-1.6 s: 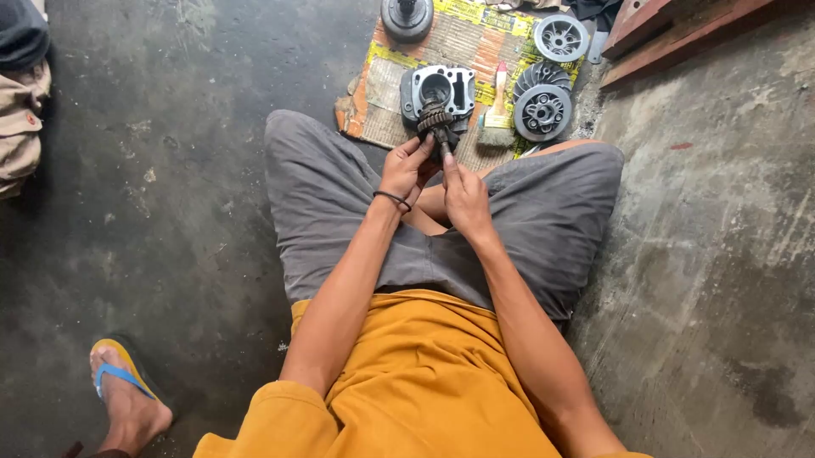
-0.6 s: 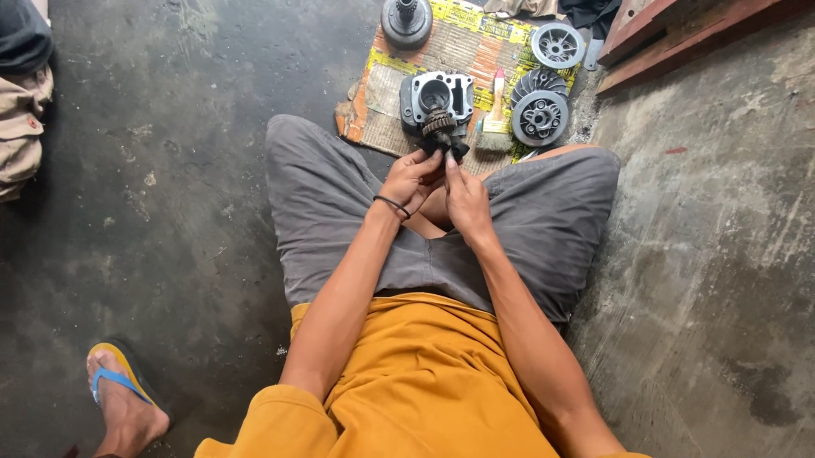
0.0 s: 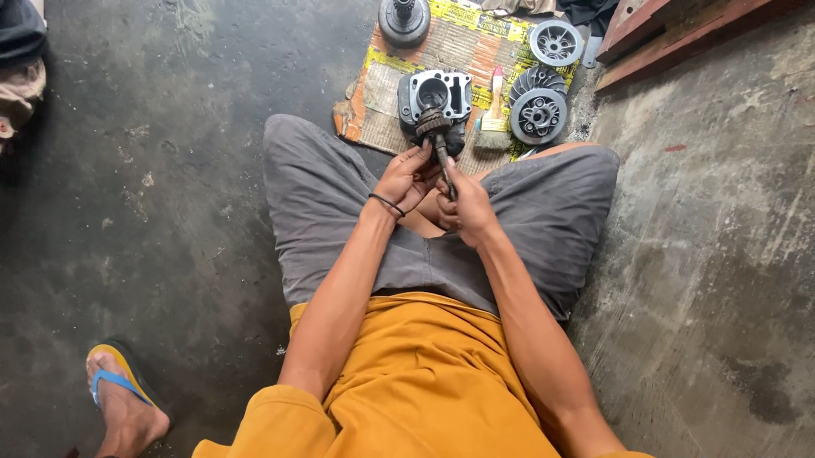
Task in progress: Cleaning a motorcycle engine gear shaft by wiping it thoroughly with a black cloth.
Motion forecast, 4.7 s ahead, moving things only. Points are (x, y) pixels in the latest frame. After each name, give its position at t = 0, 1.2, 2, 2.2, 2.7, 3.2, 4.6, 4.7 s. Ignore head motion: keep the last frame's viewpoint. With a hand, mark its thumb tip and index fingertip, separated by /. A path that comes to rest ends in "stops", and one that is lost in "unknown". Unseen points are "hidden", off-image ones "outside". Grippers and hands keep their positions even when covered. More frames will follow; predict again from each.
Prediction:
black cloth: (451, 141) (439, 136) (447, 135) (448, 135) (447, 136) (450, 141) (421, 129) (420, 131)
left hand: (427, 142)/(433, 149) (418, 144)/(423, 147) (423, 143)/(428, 144) (423, 143)/(427, 146) (424, 136)/(427, 144) (427, 139)/(430, 147) (423, 127)/(425, 118) (425, 129)/(426, 118)
right hand: (454, 159)/(447, 190) (440, 161)/(435, 180) (448, 159)/(443, 186) (452, 158)/(442, 184) (450, 155)/(442, 186) (457, 154)/(440, 183) (453, 182)/(461, 187) (453, 182)/(461, 187)

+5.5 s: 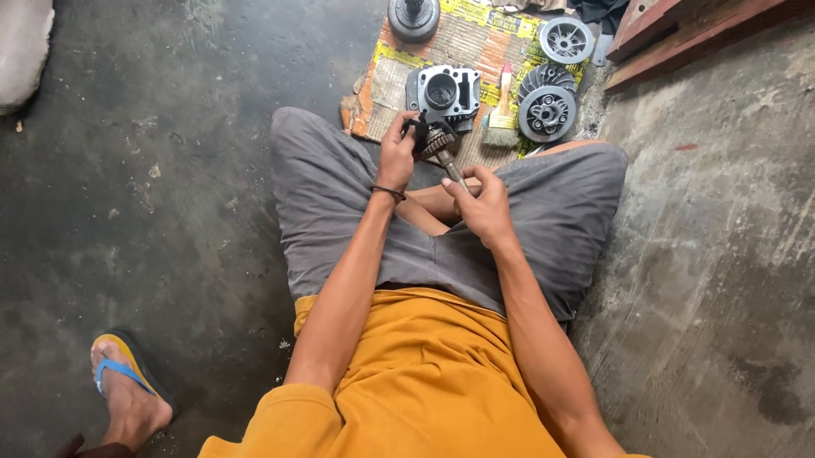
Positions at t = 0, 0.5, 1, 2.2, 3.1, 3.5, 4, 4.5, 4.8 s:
metal gear shaft: (446, 156) (441, 166) (448, 172) (447, 174) (439, 169) (442, 167) (444, 162) (442, 166) (445, 168)
left hand: (412, 125)/(421, 115) (413, 125)/(422, 130) (414, 126)/(421, 129) (415, 132)/(421, 136) stops
right hand: (447, 184)/(455, 180) (441, 191)/(450, 183) (464, 163)/(441, 180) (459, 172)/(455, 184) (444, 195)/(457, 186) (457, 173)/(453, 182) (454, 182)/(459, 174) (442, 189)/(455, 174) (456, 176)/(454, 182)

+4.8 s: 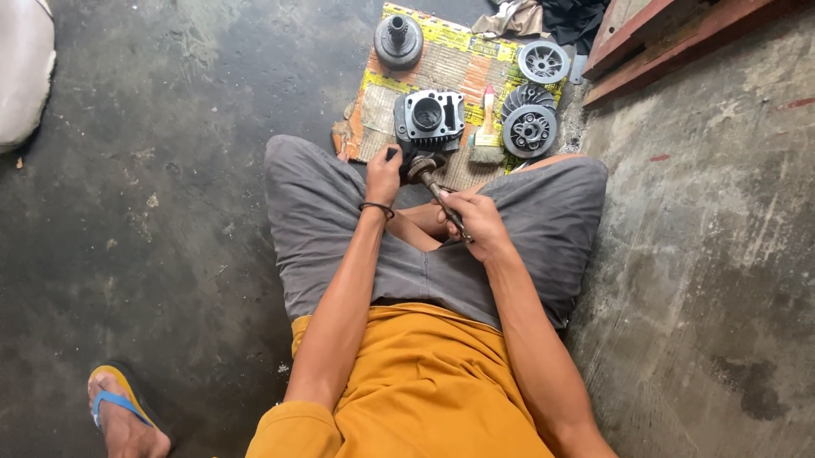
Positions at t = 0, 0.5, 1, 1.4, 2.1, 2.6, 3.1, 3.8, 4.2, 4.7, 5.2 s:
black cloth: (404, 160) (403, 159) (401, 162) (402, 164) (402, 161) (403, 164) (406, 158) (409, 158) (424, 161) (427, 163) (415, 157)
left hand: (401, 153)/(406, 156) (399, 154)/(404, 157) (398, 157)/(404, 161) (398, 153)/(404, 157) (398, 154)/(403, 155) (398, 155)/(403, 157) (404, 149)/(408, 151) (416, 147)/(412, 141) (416, 150)/(424, 143) (415, 153)/(419, 142) (410, 148)/(416, 141)
right hand: (444, 193)/(441, 199) (432, 212)/(435, 202) (429, 213)/(441, 204) (441, 194)/(437, 204) (431, 209)/(444, 198) (430, 203)/(439, 201) (436, 194)/(434, 203) (446, 200)/(452, 183) (436, 191)/(433, 192) (422, 208)/(428, 194) (440, 200)/(441, 186)

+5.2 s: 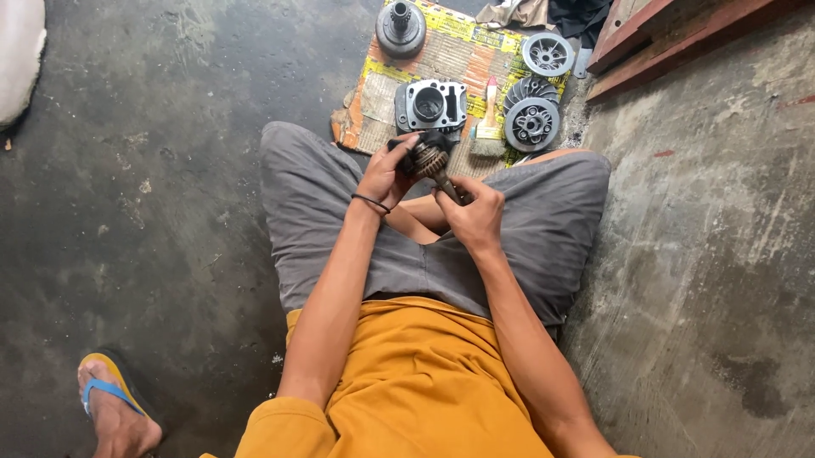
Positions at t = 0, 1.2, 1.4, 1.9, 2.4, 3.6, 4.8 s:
metal gear shaft: (438, 172) (453, 201) (459, 215) (481, 235) (480, 242) (496, 245) (497, 233)
black cloth: (416, 149) (401, 133) (436, 153) (428, 183) (421, 191) (417, 200) (421, 179)
left hand: (412, 140)/(418, 133) (428, 144)/(441, 114) (474, 246)/(482, 191) (479, 263)/(480, 216) (471, 265)/(474, 225) (450, 270)/(462, 214) (464, 216)/(472, 188)
right hand: (441, 193)/(443, 179) (428, 231)/(451, 203) (455, 235)/(462, 207) (473, 254)/(485, 225) (474, 257)/(484, 233) (502, 275)/(508, 234) (503, 273)/(498, 278)

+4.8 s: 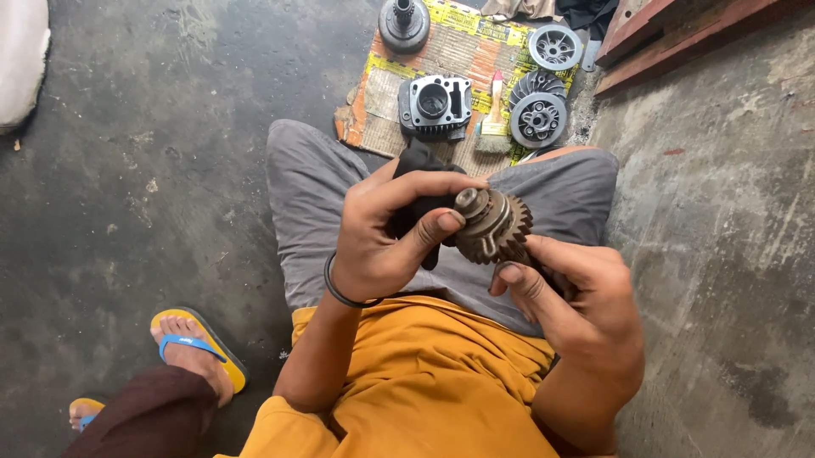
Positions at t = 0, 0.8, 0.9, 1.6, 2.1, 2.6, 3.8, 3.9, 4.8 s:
metal gear shaft: (498, 233) (494, 241) (494, 241) (491, 201) (456, 173) (450, 155) stops
black cloth: (419, 178) (421, 199) (423, 206) (453, 142) (429, 150) (420, 152) (439, 170) stops
left hand: (463, 216)/(472, 187) (462, 236)/(458, 195) (461, 244)/(472, 188) (462, 189)/(458, 117) (423, 141)/(424, 116) (404, 142)/(407, 135) (433, 145)/(432, 137) stops
right hand: (505, 274)/(499, 279) (507, 283)/(488, 274) (508, 284)/(486, 269) (486, 231)/(499, 194) (455, 194)/(465, 175) (452, 178)/(456, 164) (456, 169)/(468, 167) stops

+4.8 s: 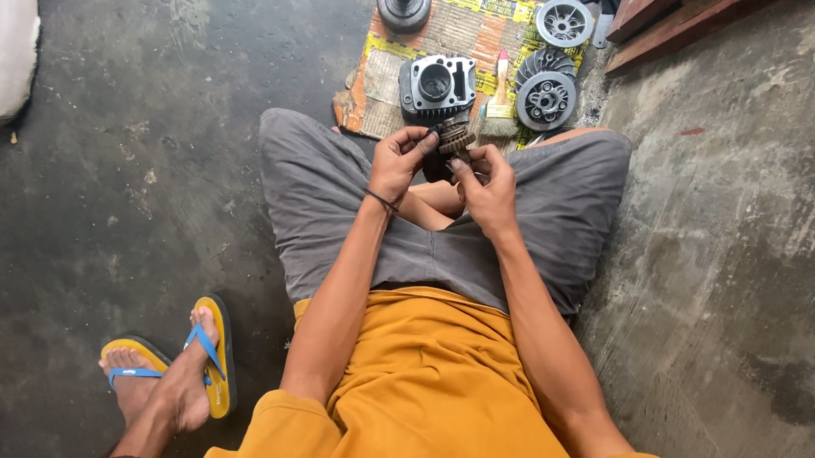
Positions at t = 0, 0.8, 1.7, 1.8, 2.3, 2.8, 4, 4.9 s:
black cloth: (434, 160) (432, 174) (432, 164) (433, 160) (425, 164) (439, 127) (427, 144) (427, 145)
left hand: (434, 138)/(430, 133) (442, 147)/(439, 145) (435, 141)/(436, 131) (435, 138)/(437, 127) (429, 133)/(431, 137) (443, 138)/(451, 124) (432, 132)/(434, 129) (427, 131)/(434, 127)
right hand: (457, 162)/(464, 159) (454, 169)/(463, 162) (449, 171)/(464, 162) (449, 169)/(463, 160) (445, 173)/(459, 162) (442, 169)/(448, 184) (441, 175)/(447, 182) (444, 180)/(461, 165)

